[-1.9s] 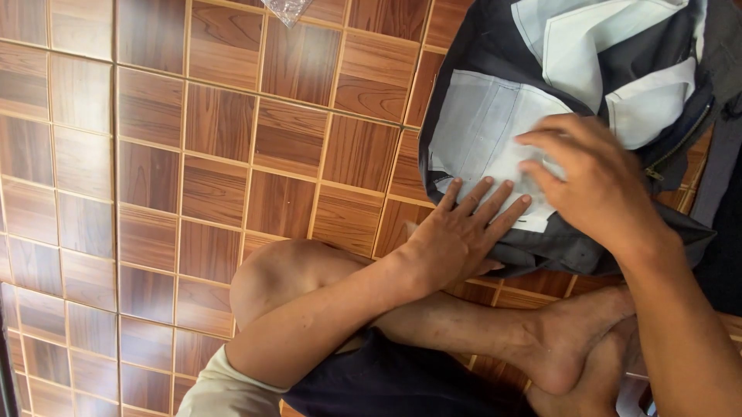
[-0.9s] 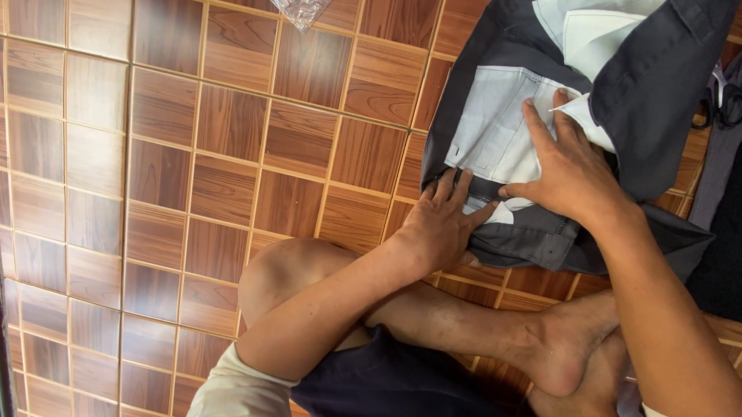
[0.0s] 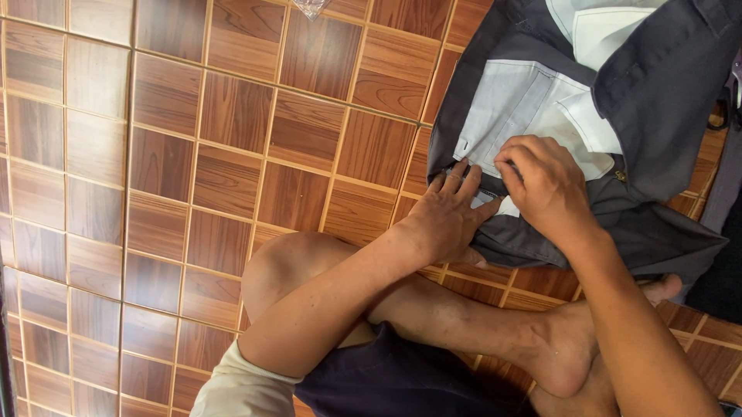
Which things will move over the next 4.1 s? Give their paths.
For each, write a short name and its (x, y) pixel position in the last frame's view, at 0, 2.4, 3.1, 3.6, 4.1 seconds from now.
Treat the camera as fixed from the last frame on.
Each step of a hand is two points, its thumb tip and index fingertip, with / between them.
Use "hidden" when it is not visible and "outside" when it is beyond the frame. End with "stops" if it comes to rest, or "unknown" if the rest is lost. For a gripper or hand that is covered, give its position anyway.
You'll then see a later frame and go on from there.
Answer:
black-handled scissors: (733, 98) (658, 211) (553, 179) (549, 187) (544, 187)
left hand: (483, 265)/(498, 203) (486, 183)/(487, 173) (482, 178)/(489, 175) (487, 173)/(484, 179) (485, 172)/(484, 178)
right hand: (501, 163)/(500, 162) (607, 238)/(640, 196) (564, 204)/(596, 171) (561, 213)/(592, 189) (557, 213)/(589, 192)

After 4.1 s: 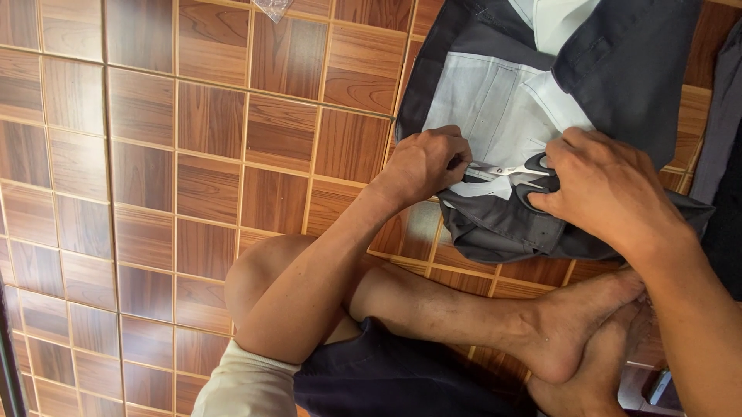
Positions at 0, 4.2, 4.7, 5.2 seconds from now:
dark grey trousers with white pockets: (547, 122) (625, 127) (572, 169) (563, 156)
black-handled scissors: (518, 171) hidden hidden (703, 112)
left hand: (460, 161)/(460, 167) (501, 191)/(512, 151) (424, 194)/(405, 127) (420, 144)/(426, 108)
right hand: (534, 197)/(564, 173) (639, 266)/(643, 262) (656, 153)/(688, 127) (532, 126)/(532, 50)

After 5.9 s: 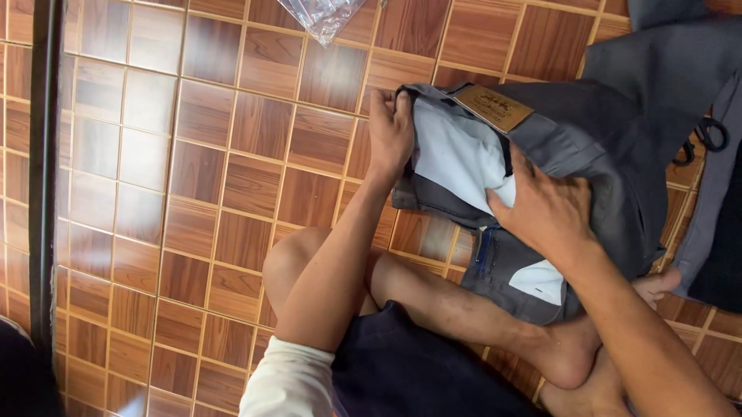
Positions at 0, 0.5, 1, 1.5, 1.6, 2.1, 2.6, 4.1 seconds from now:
dark grey trousers with white pockets: (551, 174) (552, 172) (545, 169) (541, 164) (546, 152) (539, 168) (522, 149) (531, 155)
left hand: (402, 94)/(398, 104) (494, 172)/(505, 149) (468, 190)/(481, 166) (449, 133)/(444, 99) (450, 138)/(434, 91) (463, 141)/(454, 119) (461, 128)/(464, 121) (469, 186)/(476, 136)
right hand: (489, 190)/(515, 138) (519, 158)/(532, 121) (524, 151)/(550, 104) (553, 184)/(546, 144) (495, 215)/(505, 194) (515, 236)/(491, 234) (516, 156)/(506, 139) (511, 145)/(487, 130)

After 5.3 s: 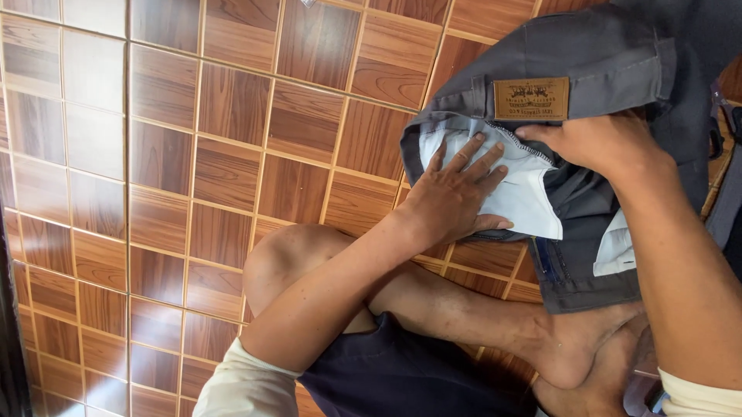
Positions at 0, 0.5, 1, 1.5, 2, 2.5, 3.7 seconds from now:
dark grey trousers with white pockets: (574, 162) (570, 152) (580, 130) (565, 118) (548, 107) (547, 99) (547, 110)
left hand: (508, 225)/(503, 169) (440, 164)/(411, 171) (438, 158)/(409, 145) (437, 102)/(415, 93) (434, 70)/(427, 58) (445, 43)/(454, 47) (429, 135)/(426, 112)
right hand: (519, 137)/(548, 75) (529, 158)/(518, 120) (553, 121)/(544, 78) (500, 140)/(504, 93) (496, 138)/(506, 98) (463, 55)/(471, 28) (495, 130)/(499, 87)

